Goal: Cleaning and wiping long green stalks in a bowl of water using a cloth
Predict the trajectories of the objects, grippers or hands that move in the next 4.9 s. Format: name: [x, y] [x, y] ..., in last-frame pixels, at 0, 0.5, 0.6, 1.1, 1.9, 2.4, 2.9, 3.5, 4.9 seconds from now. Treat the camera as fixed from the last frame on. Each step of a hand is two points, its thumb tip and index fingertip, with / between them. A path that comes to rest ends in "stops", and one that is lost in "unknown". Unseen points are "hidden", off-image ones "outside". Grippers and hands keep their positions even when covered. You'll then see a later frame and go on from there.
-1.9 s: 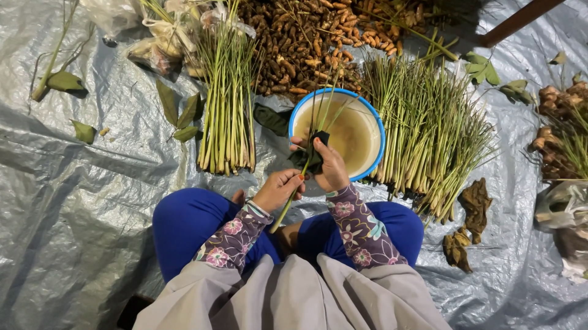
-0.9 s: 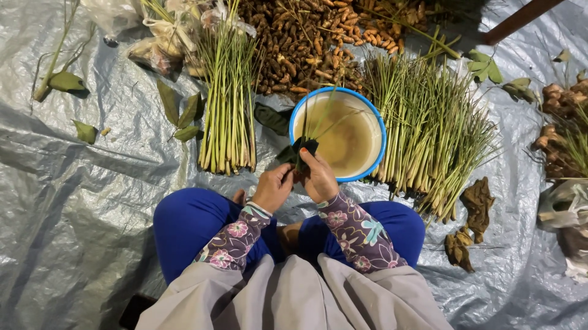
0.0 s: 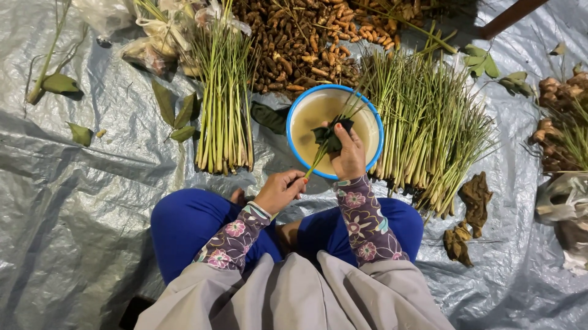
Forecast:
single green lemongrass stalk: [317, 160] [319, 161] [319, 161] [291, 129] [283, 127] [273, 125] [230, 113] [246, 113] [296, 141]
dark green wiping cloth: [332, 136] [348, 128] [351, 127] [364, 119] [300, 155] [295, 155] [299, 154] [323, 144] [305, 144]
left hand: [304, 180]/[309, 176] [304, 182]/[309, 179] [304, 182]/[309, 179] [294, 155]/[294, 158] [294, 129]/[293, 131] [283, 128]/[279, 137] [245, 110]/[244, 120] [262, 126]/[259, 105] [293, 146]/[299, 145]
right hand: [337, 126]/[335, 122] [354, 118]/[352, 115] [359, 117]/[356, 113] [387, 113]/[374, 104] [292, 139]/[295, 160] [284, 152]/[288, 162] [288, 158]/[293, 161] [314, 152]/[314, 149] [315, 130]/[306, 134]

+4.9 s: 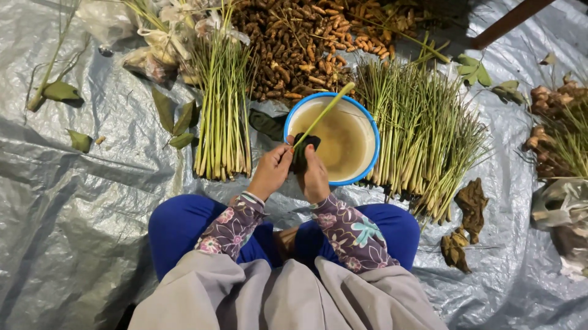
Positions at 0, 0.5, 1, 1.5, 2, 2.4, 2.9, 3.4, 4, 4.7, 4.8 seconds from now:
single green lemongrass stalk: [295, 148] [308, 155] [316, 167] [320, 173] [301, 153] [306, 149] [312, 156] [316, 166] [317, 171] [302, 158] [305, 158]
dark green wiping cloth: [304, 150] [313, 148] [350, 137] [381, 134] [376, 133] [307, 149] [321, 148] [356, 137] [383, 139] [356, 119] [362, 112]
left hand: [292, 152]/[297, 151] [306, 163]/[311, 159] [314, 174]/[319, 171] [319, 179]/[321, 177] [302, 163]/[303, 159] [298, 167]/[304, 155] [304, 171]/[312, 160] [308, 175]/[318, 166] [305, 178]/[313, 171] [298, 164]/[304, 158] [299, 165]/[306, 159]
right hand: [314, 137]/[305, 140] [320, 137]/[312, 133] [362, 126]/[353, 120] [393, 123]/[387, 117] [400, 130]/[384, 119] [348, 136]/[333, 128] [329, 136]/[324, 130] [368, 125]/[362, 120] [401, 127]/[390, 123] [342, 136]/[331, 121] [362, 138]/[352, 124]

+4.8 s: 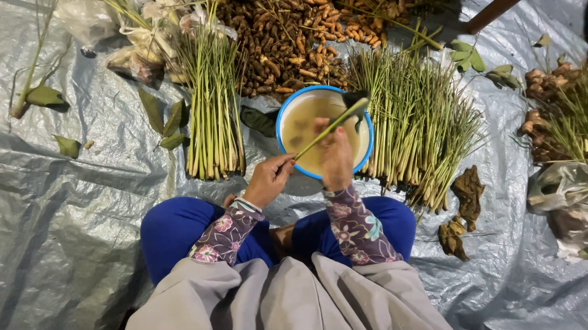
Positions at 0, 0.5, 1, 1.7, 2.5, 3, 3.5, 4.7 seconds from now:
single green lemongrass stalk: [298, 157] [337, 152] [309, 143] [297, 137] [301, 145] [307, 153] [309, 156] [300, 153]
dark green wiping cloth: [355, 106] [490, 189] [310, 155] [295, 142] [298, 139] [328, 125] [347, 119] [378, 116]
left hand: [292, 164]/[299, 157] [325, 158]/[333, 153] [300, 154]/[308, 147] [299, 145]/[302, 141] [292, 154]/[299, 158] [299, 157]/[305, 165] [301, 160]/[308, 164] [293, 160]/[298, 157]
right hand: [355, 133]/[345, 119] [468, 184]/[472, 178] [363, 139]/[366, 130] [306, 125]/[302, 119] [305, 135]/[302, 134] [337, 118]/[333, 116] [356, 113]/[352, 110] [395, 111]/[384, 113]

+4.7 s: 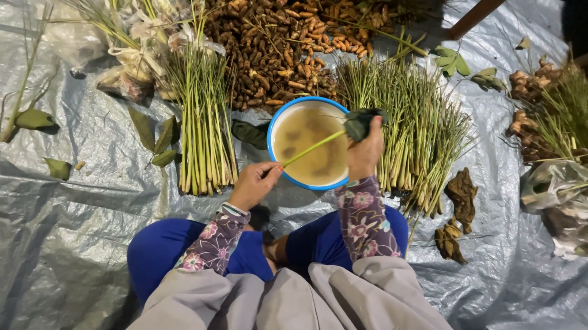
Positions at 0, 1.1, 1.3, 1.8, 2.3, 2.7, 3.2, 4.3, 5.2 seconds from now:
single green lemongrass stalk: [288, 163] [287, 161] [288, 162] [287, 161] [270, 157] [232, 139] [241, 102] [300, 140] [305, 153]
dark green wiping cloth: [363, 124] [309, 141] [317, 136] [332, 132] [338, 137] [307, 167] [276, 168] [290, 149] [306, 141]
left hand: [280, 170]/[285, 167] [283, 170]/[287, 162] [283, 169]/[287, 164] [281, 168]/[285, 165] [260, 163]/[265, 160] [227, 138]/[229, 130] [262, 152]/[263, 145] [292, 185]/[293, 178] [292, 188]/[294, 181]
right hand: [379, 118]/[368, 120] [314, 133]/[311, 130] [324, 127]/[321, 126] [340, 121]/[336, 120] [337, 127]/[338, 125] [298, 164]/[299, 157] [268, 160]/[271, 159] [292, 139]/[290, 144] [312, 131]/[311, 133]

